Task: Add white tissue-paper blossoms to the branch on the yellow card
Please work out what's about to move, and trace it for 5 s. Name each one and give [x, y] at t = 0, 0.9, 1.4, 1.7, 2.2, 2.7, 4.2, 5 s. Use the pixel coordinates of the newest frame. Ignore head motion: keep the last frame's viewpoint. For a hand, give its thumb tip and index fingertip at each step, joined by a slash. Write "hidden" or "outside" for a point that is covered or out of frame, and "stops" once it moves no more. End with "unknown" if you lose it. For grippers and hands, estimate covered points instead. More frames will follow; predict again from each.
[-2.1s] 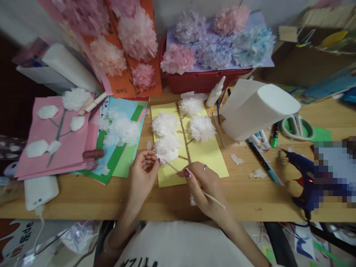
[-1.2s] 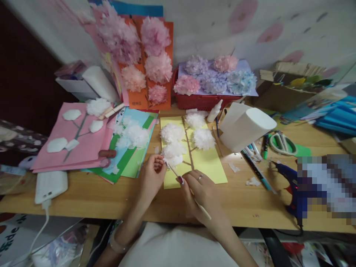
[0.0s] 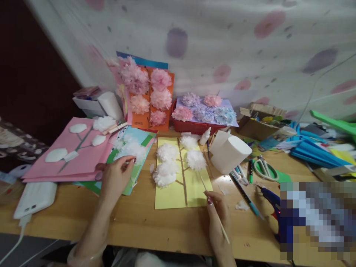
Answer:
thin wooden stick: [214, 208] [207, 203] [208, 199] [207, 199] [208, 199] [209, 199] [197, 211] [186, 205]
small white tissue piece: hidden hidden hidden [139, 142] [138, 144] [136, 143] [164, 172] hidden
left hand: [133, 162]/[136, 162] [138, 145]/[137, 142] [140, 144]/[139, 140] [137, 142]/[139, 141] [134, 139]/[138, 142] [137, 137]/[138, 138] [161, 170]/[162, 172] [158, 156]/[159, 157]
right hand: [209, 200]/[206, 196] [202, 199]/[203, 196] [204, 198]/[205, 195] [204, 198]/[206, 196] [204, 198]/[206, 196] [204, 197]/[206, 196] [203, 200]/[188, 207] [188, 193]/[179, 201]

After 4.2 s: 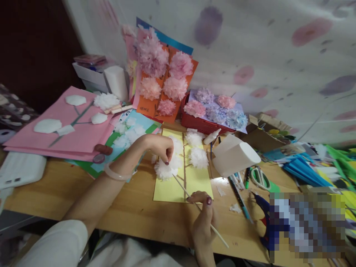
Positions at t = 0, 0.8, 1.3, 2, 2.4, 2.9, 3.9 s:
thin wooden stick: [200, 211] [190, 203] [183, 196] [209, 225] [195, 207] [188, 204] [186, 205]
left hand: [165, 163]/[166, 165] [165, 148]/[166, 150] [161, 146]/[162, 148] [172, 171]/[175, 175] [173, 175]/[175, 176] [159, 159]/[159, 162] unknown
right hand: [208, 201]/[190, 205] [194, 192]/[182, 198] [183, 181]/[174, 189] [221, 210]/[199, 219] [203, 195]/[187, 205] [191, 190]/[180, 201] [187, 189]/[178, 201]

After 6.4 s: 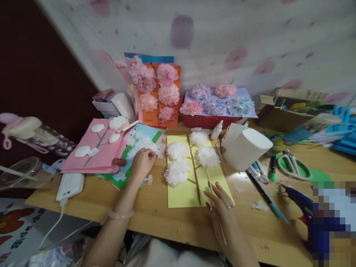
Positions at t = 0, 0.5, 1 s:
thin wooden stick: [216, 204] [232, 223] outside

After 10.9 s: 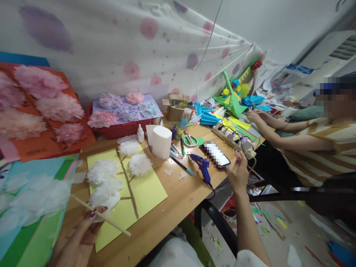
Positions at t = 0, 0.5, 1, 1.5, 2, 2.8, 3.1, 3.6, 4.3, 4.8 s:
thin wooden stick: [100, 215] [103, 216] [122, 219] [123, 217] [143, 216] [168, 199] [166, 196] [162, 200] [133, 206] [128, 209]
small white tissue piece: hidden hidden hidden hidden hidden outside [138, 260] [112, 235] [102, 207] hidden
left hand: [98, 215]/[95, 211] [100, 216]/[96, 210] [115, 214]/[115, 210] [119, 212]/[118, 209] [140, 208]/[141, 204] [117, 217]/[115, 211] [137, 264]/[149, 253] [110, 230]/[114, 232] [98, 209]/[104, 207] [109, 221]/[78, 203]
right hand: [235, 161]/[235, 152] [231, 154]/[221, 153] [225, 149]/[215, 150] [241, 156]/[238, 151] [139, 237]/[137, 196] [168, 190]/[158, 190] [167, 188]/[158, 191] [172, 195]/[156, 198] [130, 193]/[123, 213] [122, 197]/[119, 215]

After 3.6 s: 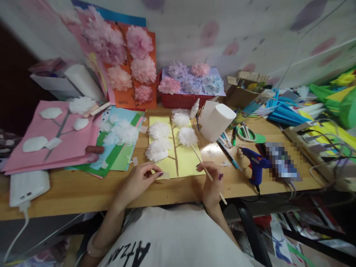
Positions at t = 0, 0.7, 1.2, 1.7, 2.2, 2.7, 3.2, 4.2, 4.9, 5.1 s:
thin wooden stick: [208, 173] [182, 165] [178, 165] [172, 166] [182, 167] [207, 173] [205, 172] [202, 175] [200, 173] [200, 173]
small white tissue piece: [165, 176] [158, 155] hidden hidden hidden hidden hidden hidden hidden hidden
small white tissue piece: hidden hidden hidden hidden hidden hidden hidden [153, 160] [155, 167] [161, 164]
left hand: [162, 173]/[162, 175] [154, 155]/[157, 156] [157, 167]/[145, 145] [159, 167]/[140, 143] [156, 169]/[141, 143] [160, 171]/[150, 145] [145, 149]/[149, 141] [152, 161]/[150, 153] [156, 165]/[154, 166] [164, 164]/[164, 165]
right hand: [221, 173]/[202, 169] [183, 154]/[172, 166] [176, 154]/[169, 166] [167, 155]/[165, 167] [184, 156]/[174, 168] [207, 160]/[199, 172] [200, 159]/[203, 154] [199, 164]/[200, 161] [196, 162]/[197, 160] [195, 162]/[196, 161]

